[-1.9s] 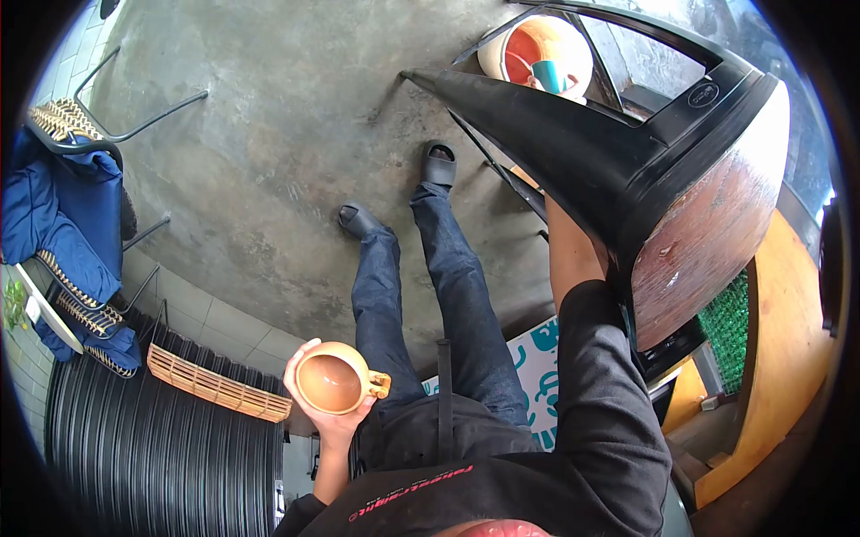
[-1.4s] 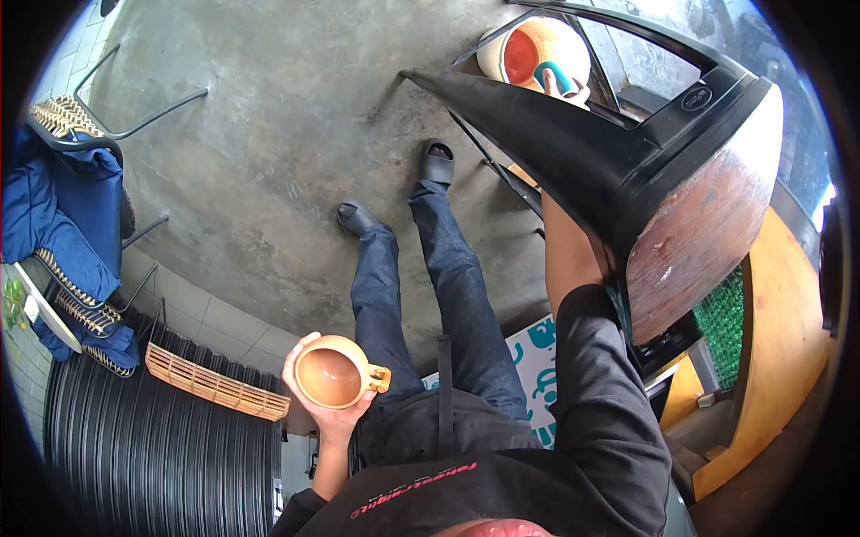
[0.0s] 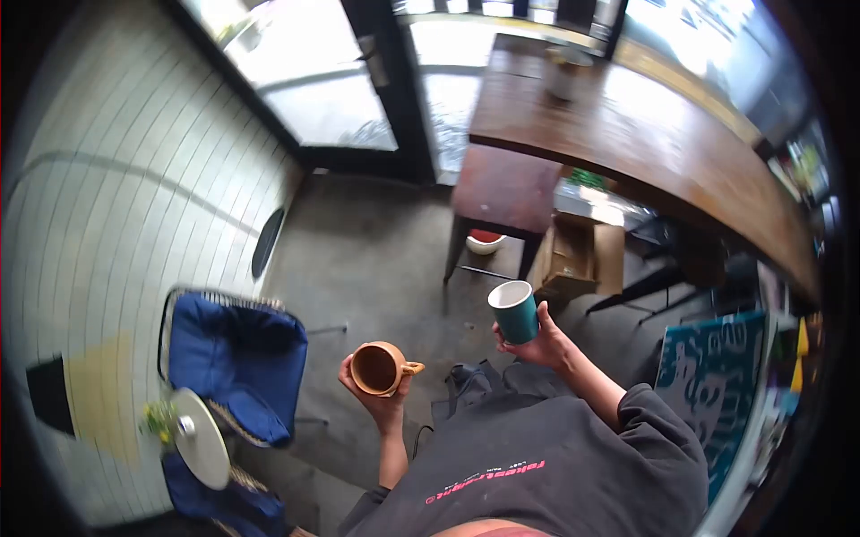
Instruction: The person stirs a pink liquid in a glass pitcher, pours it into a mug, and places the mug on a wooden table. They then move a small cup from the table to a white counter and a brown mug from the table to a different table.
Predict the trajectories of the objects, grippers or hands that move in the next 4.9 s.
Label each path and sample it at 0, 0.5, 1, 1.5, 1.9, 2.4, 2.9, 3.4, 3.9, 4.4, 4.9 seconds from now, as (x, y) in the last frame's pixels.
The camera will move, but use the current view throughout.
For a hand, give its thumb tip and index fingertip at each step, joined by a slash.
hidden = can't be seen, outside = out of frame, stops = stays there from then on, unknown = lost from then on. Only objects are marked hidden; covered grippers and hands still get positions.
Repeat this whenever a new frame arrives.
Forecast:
brown ceramic mug: (378, 368) (613, 397) (717, 467) (770, 432) (771, 424) stops
teal cup with white interior: (513, 311) (686, 465) (698, 531) hidden hidden hidden (776, 455) stops
left hand: (412, 372)/(352, 353) (627, 420)/(620, 375) (710, 487)/(734, 453) (764, 449)/(779, 423) (767, 438)/(779, 415) stops
right hand: (550, 296)/(499, 306) (692, 484)/(680, 446) outside/(703, 517) unknown

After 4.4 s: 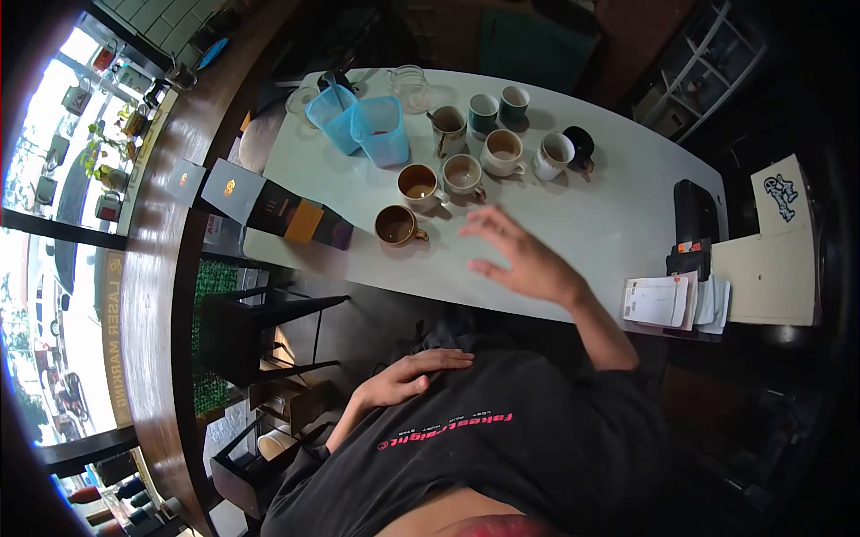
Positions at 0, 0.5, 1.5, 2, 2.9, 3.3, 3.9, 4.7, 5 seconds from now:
left hand: (423, 383)/(462, 357) (414, 389)/(435, 394) (634, 503)/(623, 499) unknown
right hand: (474, 263)/(471, 231) (476, 432)/(469, 411) unknown

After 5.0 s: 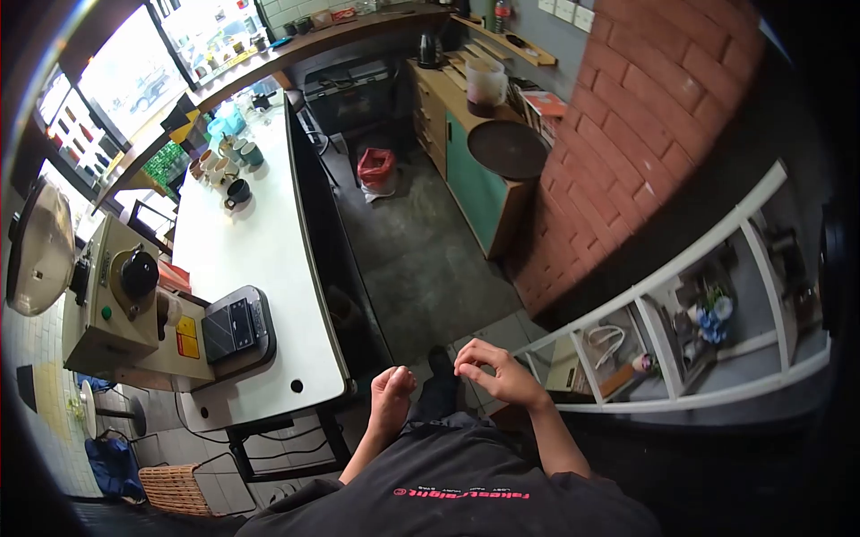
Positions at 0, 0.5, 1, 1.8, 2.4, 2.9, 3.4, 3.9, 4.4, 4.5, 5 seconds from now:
left hand: (402, 365)/(395, 384) (392, 240)/(390, 258) (366, 149)/(368, 160) (296, 116)/(298, 123) (243, 52)/(234, 56) outside outside stops
right hand: (463, 368)/(462, 367) (444, 220)/(438, 224) (407, 127)/(403, 133) (321, 100)/(322, 106) (290, 37)/(286, 40) outside outside stops

